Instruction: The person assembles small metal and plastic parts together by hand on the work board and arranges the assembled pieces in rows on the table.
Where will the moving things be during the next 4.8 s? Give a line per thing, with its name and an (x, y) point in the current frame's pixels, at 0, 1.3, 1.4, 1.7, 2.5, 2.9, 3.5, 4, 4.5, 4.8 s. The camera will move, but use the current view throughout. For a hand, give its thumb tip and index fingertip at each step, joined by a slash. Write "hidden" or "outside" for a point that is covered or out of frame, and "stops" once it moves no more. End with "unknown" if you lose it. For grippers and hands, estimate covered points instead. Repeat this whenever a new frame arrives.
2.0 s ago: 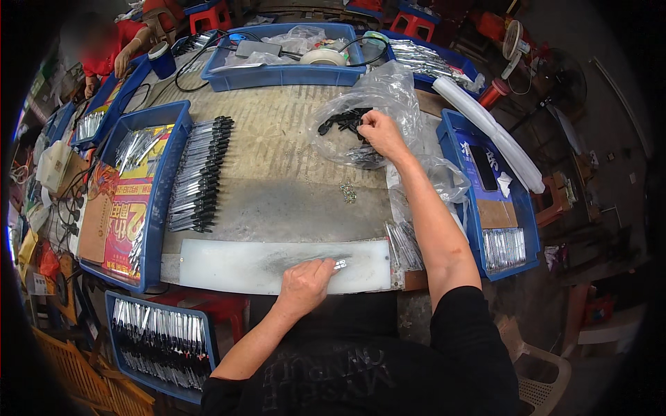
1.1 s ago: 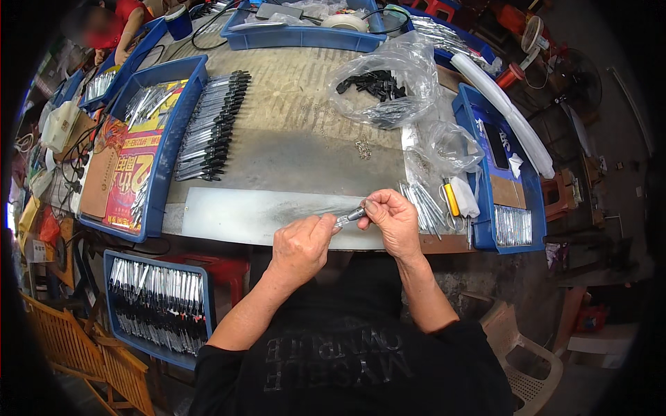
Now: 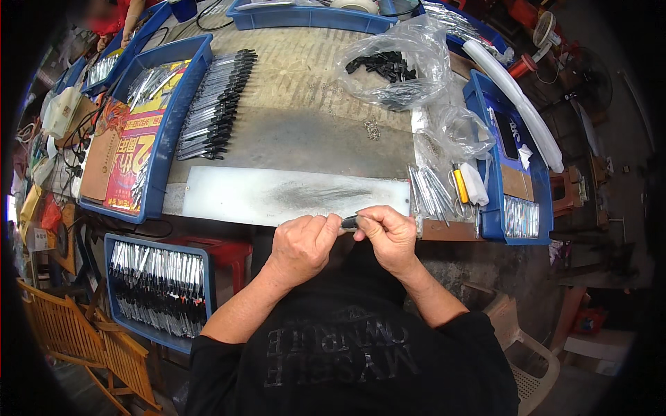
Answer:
clear pen barrel: (341, 225) (349, 223) (350, 223) (350, 215) (339, 192) stops
black pen grip cone: (350, 223) (357, 223) (357, 223) (360, 214) (347, 191) stops
left hand: (336, 231)/(336, 220) (339, 229)/(340, 217) (338, 229)/(341, 217) (339, 221)/(340, 209) (334, 198)/(329, 193) stops
right hand: (358, 217)/(358, 216) (360, 231)/(363, 214) (361, 231)/(363, 215) (363, 224)/(361, 204) (387, 140)/(389, 137) (384, 139)/(386, 140) (387, 141)/(391, 141) (389, 139)/(392, 139) (391, 138)/(393, 141) (390, 142)/(393, 144)

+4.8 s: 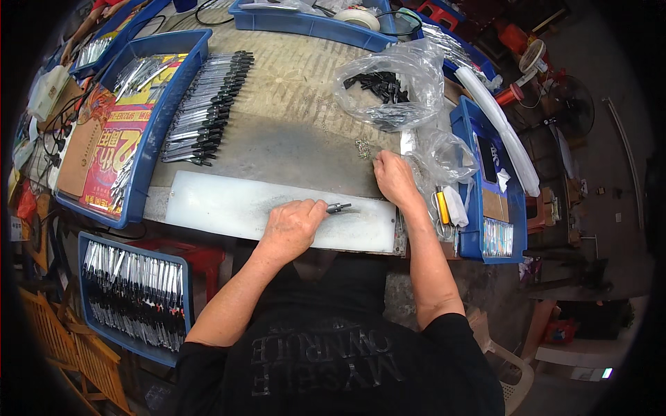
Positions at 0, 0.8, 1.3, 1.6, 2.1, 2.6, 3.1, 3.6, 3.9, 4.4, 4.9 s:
right hand: (378, 161)/(380, 162) (345, 204)/(348, 206) (341, 205)/(350, 201) (367, 172)/(367, 169) (368, 155)/(370, 155) (373, 165)/(376, 165) (371, 165)/(374, 164) (348, 205)/(354, 204) (344, 209)/(350, 208) (342, 208)/(350, 203) (343, 204)/(345, 198)

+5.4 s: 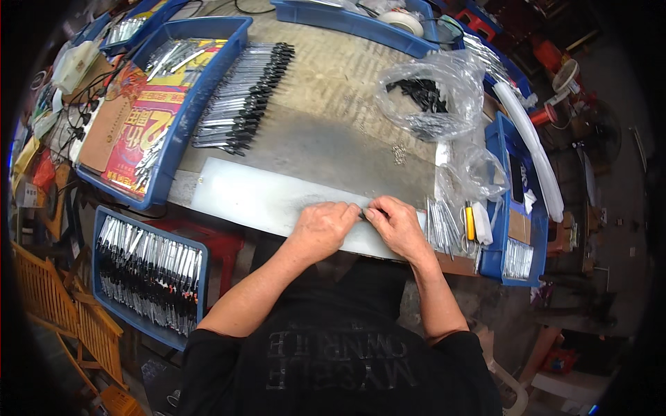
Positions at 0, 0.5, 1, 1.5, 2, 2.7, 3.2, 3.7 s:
clear pen barrel: (361, 213) (361, 217) (294, 151) (253, 79) (255, 82) hidden hidden hidden
black pen grip cone: (363, 213) (364, 217) (301, 152) hidden hidden hidden hidden hidden
left hand: (356, 219)/(352, 212) (353, 219)/(350, 214) (285, 162)/(289, 146) (253, 82)/(256, 76) (251, 84)/(258, 79) (166, 119)/(163, 119) (164, 118)/(165, 119) (150, 120)/(151, 126)

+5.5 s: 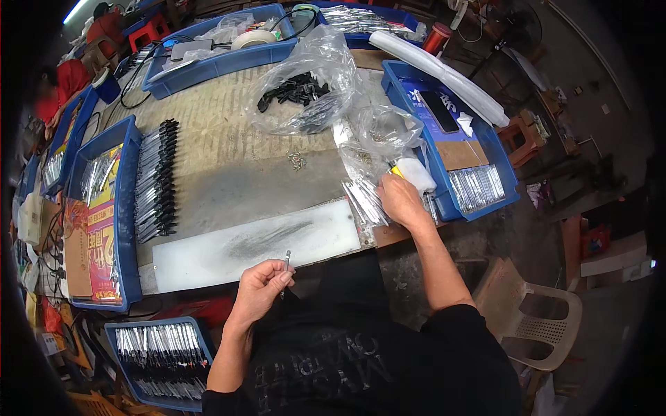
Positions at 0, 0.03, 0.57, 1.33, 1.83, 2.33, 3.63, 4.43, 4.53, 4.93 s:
clear pen barrel: (285, 268) (285, 268) (291, 249) (284, 252) (289, 251) (291, 253) (292, 238) (282, 228) stops
thin pen refill: hidden hidden (321, 220) (305, 263) (304, 265) hidden hidden hidden hidden hidden
left hand: (289, 274)/(292, 271) (288, 274)/(292, 271) (296, 250)/(299, 247) (283, 245)/(290, 242) (286, 246)/(293, 241) (288, 245)/(295, 245) (294, 243)/(289, 236) (280, 233)/(273, 234) stops
right hand: (379, 190)/(386, 188) (380, 189)/(386, 188) (331, 229)/(334, 226) (301, 257)/(303, 255) (297, 253)/(298, 252) (296, 255)/(298, 253) (293, 227)/(302, 230) (306, 89)/(310, 89) (309, 95)/(311, 95) (303, 86)/(302, 81)

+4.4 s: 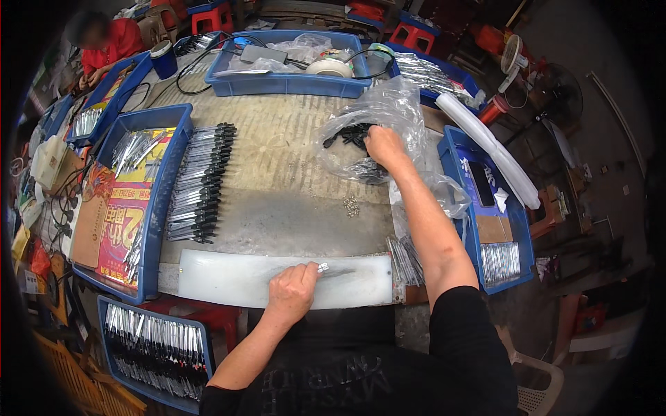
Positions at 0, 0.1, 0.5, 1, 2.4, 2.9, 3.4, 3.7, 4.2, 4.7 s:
clear pen barrel: (322, 268) (323, 269) (324, 268) (317, 273) (330, 299) (326, 300) (328, 307) (331, 311) (332, 304) (334, 302)
black pen grip cone: hidden hidden hidden (342, 235) (334, 298) (335, 298) (334, 307) (336, 310) (338, 302) (341, 301)
left hand: (318, 273)/(312, 272) (319, 274)/(313, 272) (320, 273)/(315, 271) (315, 277)/(308, 277) (326, 303)/(322, 295) (322, 304)/(317, 298) (323, 310)/(320, 302) (328, 314)/(324, 307) (327, 308)/(323, 303) (327, 307)/(325, 302)
right hand: (369, 137)/(371, 137) (369, 142)/(370, 143) (369, 134)/(369, 129) (344, 238)/(334, 224) (336, 296)/(332, 291) (338, 304)/(334, 290) (339, 312)/(339, 300) (339, 318)/(338, 305) (340, 309)/(342, 297) (344, 307)/(344, 295)

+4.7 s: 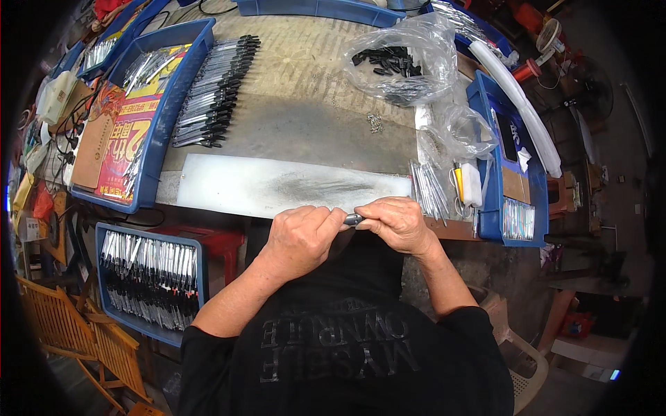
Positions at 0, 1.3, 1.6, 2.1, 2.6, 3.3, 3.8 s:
clear pen barrel: (348, 219) (349, 207) (344, 199) (339, 191) stops
black pen grip cone: (355, 219) (356, 207) (352, 198) (346, 189) stops
left hand: (339, 225)/(337, 217) (340, 212)/(340, 202) (336, 204)/(335, 195) (334, 196)/(329, 192) stops
right hand: (357, 227)/(360, 213) (360, 213)/(361, 198) (369, 204)/(369, 183) (389, 155)/(389, 152) (387, 132)/(389, 131) (387, 132)/(389, 131) (363, 178)/(367, 178)

